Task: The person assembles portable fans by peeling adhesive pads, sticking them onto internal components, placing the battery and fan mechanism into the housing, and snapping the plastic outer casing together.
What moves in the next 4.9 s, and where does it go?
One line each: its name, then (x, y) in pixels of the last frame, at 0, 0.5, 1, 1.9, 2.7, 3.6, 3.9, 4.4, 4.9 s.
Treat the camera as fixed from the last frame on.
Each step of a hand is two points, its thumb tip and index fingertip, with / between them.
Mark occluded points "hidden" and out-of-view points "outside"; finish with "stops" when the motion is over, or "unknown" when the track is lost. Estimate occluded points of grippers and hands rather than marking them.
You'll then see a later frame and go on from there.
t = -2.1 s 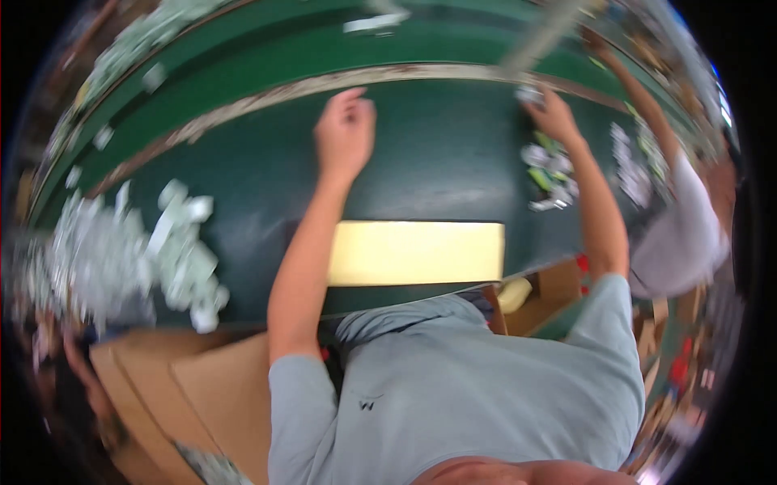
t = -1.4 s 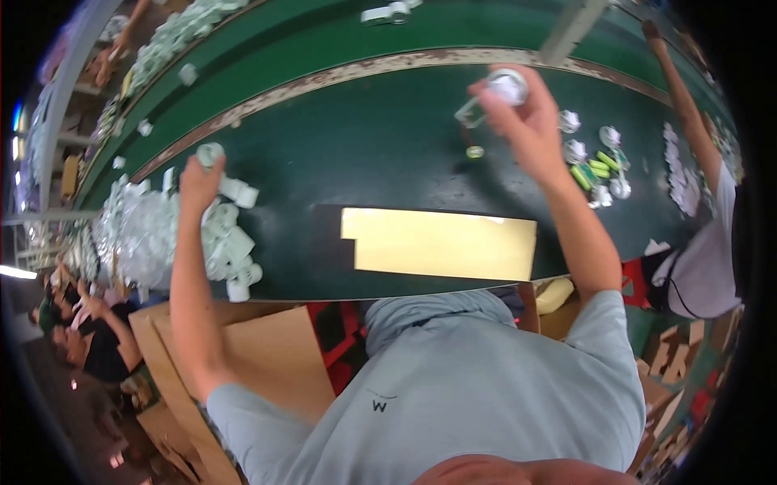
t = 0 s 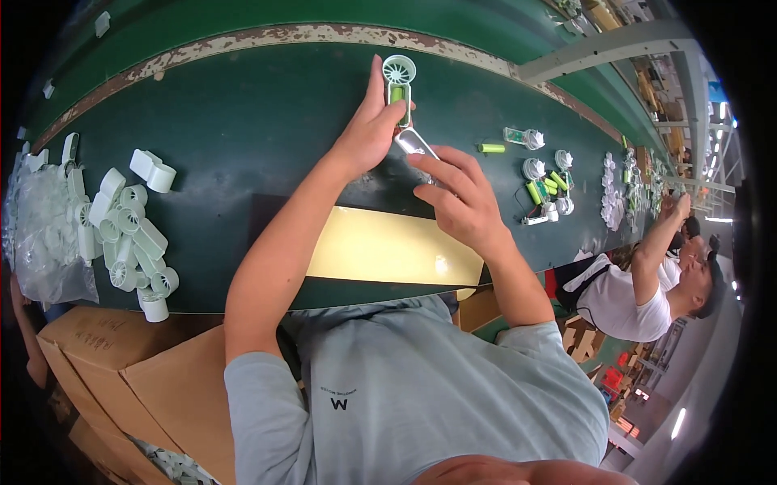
fan mechanism with silver front cover: (418, 149) (408, 137) (372, 129) (377, 175) (380, 183) (371, 161) (381, 152) (433, 98) (430, 104)
pale green fan housing: (398, 86) (382, 72) (350, 80) (408, 100) (396, 134) (427, 109) (424, 91) (417, 122) (418, 128)
lime green battery: (398, 99) (380, 68) (385, 82) (396, 108) hidden (422, 112) (421, 94) hidden hidden
black adhesive pad: hidden hidden hidden (392, 241) (396, 128) (414, 115) (412, 99) hidden hidden
left hand: (403, 102)/(375, 60) (391, 73)/(394, 53) (357, 61)/(369, 55) (391, 117)/(404, 91) (389, 135)/(417, 120) (414, 114)/(425, 99) (409, 96)/(417, 79) (392, 99)/(420, 109) (396, 110)/(415, 113)
right hand: (431, 191)/(423, 187) (391, 234)/(384, 221) (311, 249)/(311, 237) (405, 250)/(404, 230) (412, 129)/(408, 122) (359, 208)/(387, 164) (363, 180)/(389, 147) (462, 114)/(456, 85) (460, 117)/(448, 93)

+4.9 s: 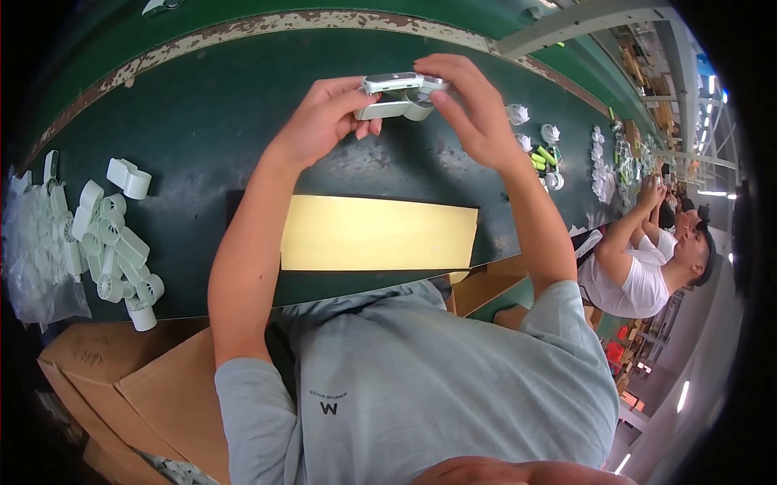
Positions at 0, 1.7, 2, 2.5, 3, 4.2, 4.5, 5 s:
fan mechanism with silver front cover: (403, 82) (398, 80) (405, 81) (403, 90) (407, 99) (392, 96) (388, 94) (402, 90)
pale green fan housing: (393, 109) (391, 106) (402, 108) (400, 109) (400, 87) (381, 112) (378, 111) (387, 118)
left hand: (368, 93)/(390, 94) (366, 87)/(390, 89) (387, 95)/(401, 91) (407, 104)/(402, 104) (405, 107)/(403, 79) (394, 113)/(389, 95) (399, 117)/(386, 97) (399, 122)/(391, 99)
right hand: (437, 94)/(422, 70) (429, 103)/(416, 73) (436, 105)/(422, 77) (439, 113)/(422, 86) (439, 89)/(422, 70) (403, 107)/(402, 92) (407, 101)/(403, 92) (421, 89)/(412, 87)

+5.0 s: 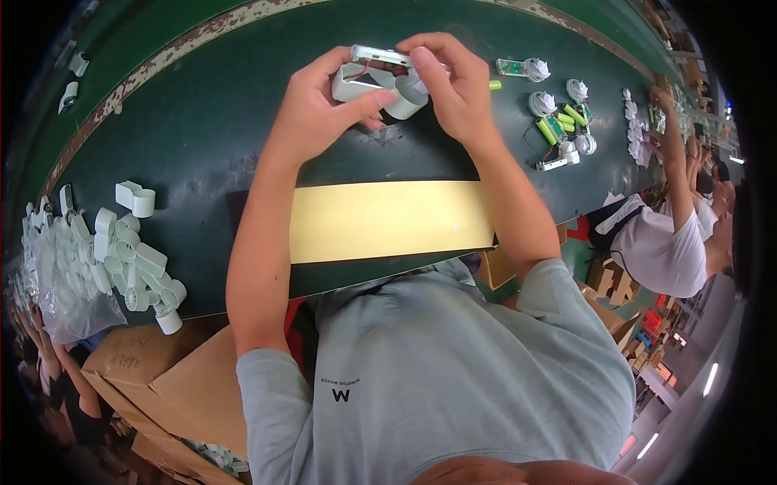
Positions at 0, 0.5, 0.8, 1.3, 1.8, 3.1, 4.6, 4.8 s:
fan mechanism with silver front cover: (391, 58) (378, 59) (378, 53) (378, 53) (376, 58) (415, 105) (430, 73) (427, 74)
pale green fan housing: (379, 92) (375, 86) (373, 88) (371, 82) (370, 81) (412, 85) (413, 103) (413, 102)
left hand: (391, 95)/(381, 70) (390, 86)/(379, 66) (393, 82)/(388, 66) (394, 80)/(381, 55) (390, 80)/(381, 61) (417, 113)/(399, 79) (401, 92)/(412, 105) (427, 121)/(408, 80)
right hand: (411, 54)/(403, 53) (399, 59)/(389, 52) (400, 58)/(388, 42) (404, 59)/(386, 43) (398, 67)/(383, 48) (452, 43)/(421, 57) (447, 64)/(422, 68) (450, 60)/(428, 64)

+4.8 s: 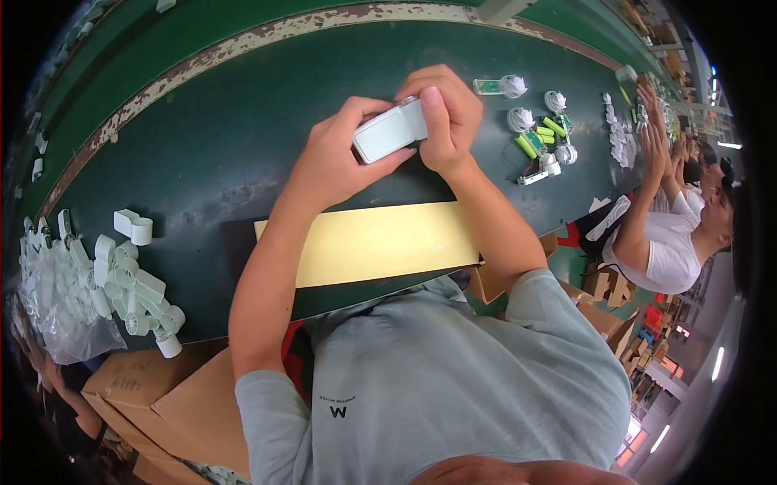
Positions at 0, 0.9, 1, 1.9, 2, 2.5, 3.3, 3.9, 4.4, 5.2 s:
fan mechanism with silver front cover: (403, 103) (384, 122) (381, 126) (393, 127) (395, 128) (402, 129) (365, 100) outside stops
pale green fan housing: (391, 131) (376, 128) (368, 111) (399, 142) (402, 139) (389, 115) (358, 103) outside stops
lime green battery: hidden hidden hidden hidden hidden hidden outside outside outside (329, 166)
left hand: (406, 147)/(386, 109) (375, 130)/(384, 118) (372, 136)/(373, 97) (405, 161)/(396, 119) (408, 161)/(399, 118) (388, 142)/(380, 103) (351, 117)/(362, 96) (279, 67)/(272, 52) (182, 103)/(166, 104) (223, 58)/(206, 57)
right hand: (425, 88)/(404, 93) (411, 102)/(390, 91) (419, 82)/(387, 73) (445, 106)/(408, 108) (447, 104)/(411, 106) (438, 81)/(392, 81) (403, 87)/(377, 68) (345, 35)/(335, 38) (241, 11)/outside (362, 183)/(338, 145)

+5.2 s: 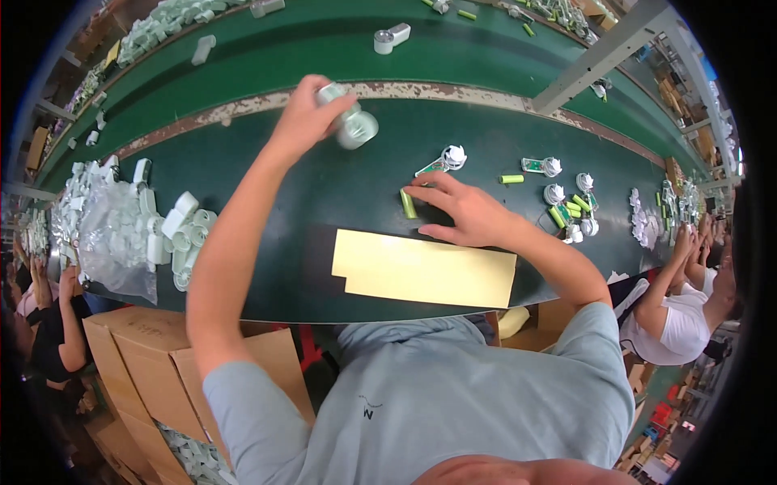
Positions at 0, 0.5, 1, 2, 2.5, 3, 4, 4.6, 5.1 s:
fan mechanism with silver front cover: (444, 161) (461, 172) (420, 150) (419, 196) (423, 200) (414, 184) (412, 211) (408, 215) (407, 216)
pale green fan housing: (347, 116) (386, 104) (402, 127) (410, 126) (412, 126) (412, 104) (440, 147) (446, 160) (430, 169)
lime green battery: (408, 204) (428, 159) (418, 118) (409, 140) (410, 145) (408, 114) (433, 152) (434, 162) (435, 156)
black adhesive pad: hidden hidden hidden hidden hidden hidden (411, 268) (418, 214) (423, 167)
left hand: (349, 97)/(331, 91) (373, 110)/(386, 101) (386, 114)/(419, 122) (403, 117)/(415, 114) (414, 127)/(410, 105) (414, 124)/(416, 96) (430, 156)/(436, 129) (424, 167)/(443, 149) (420, 171)/(443, 152)
right hand: (430, 223)/(418, 190) (467, 185)/(454, 169) (418, 162)/(410, 135) (414, 204)/(410, 184) (419, 207)/(416, 191) (409, 238)/(405, 211) (417, 274)/(420, 258) (443, 239)/(438, 224) (438, 168)/(434, 158)

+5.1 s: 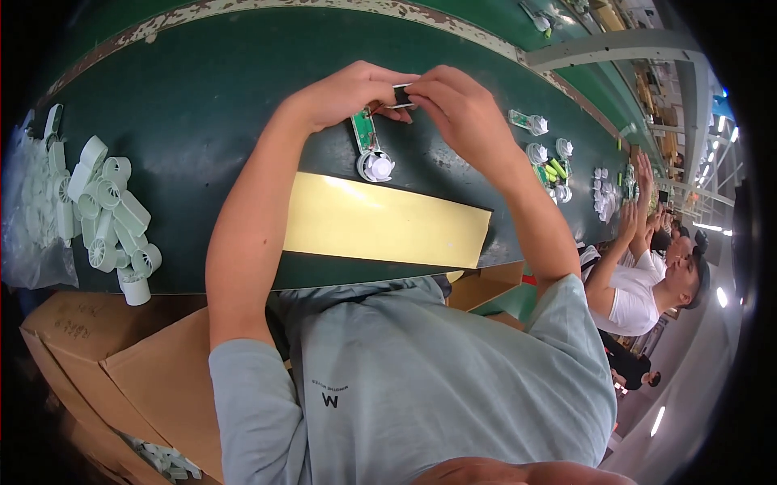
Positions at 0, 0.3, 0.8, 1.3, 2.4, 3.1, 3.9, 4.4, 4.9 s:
fan mechanism with silver front cover: (370, 152) (370, 149) (368, 138) (423, 121) (418, 67) (419, 69) (422, 72) (450, 104) (444, 124)
pale green fan housing: (404, 99) (398, 97) (424, 79) (411, 68) (416, 100) (416, 96) (416, 85) (440, 86) (443, 109)
left hand: (393, 99)/(422, 83) (400, 93)/(420, 85) (412, 72)/(421, 68) (405, 63)/(415, 53) (401, 53)/(416, 83) (404, 73)/(421, 81) (431, 91)/(432, 81) (437, 100)/(441, 66) (445, 136)/(431, 105)
right hand: (421, 99)/(417, 87) (425, 95)/(416, 82) (363, 182)/(400, 129) (430, 125)/(439, 99) (442, 76)/(441, 66) (444, 77)/(440, 59) (447, 80)/(437, 64) (474, 63)/(452, 59) (489, 80)/(456, 90)

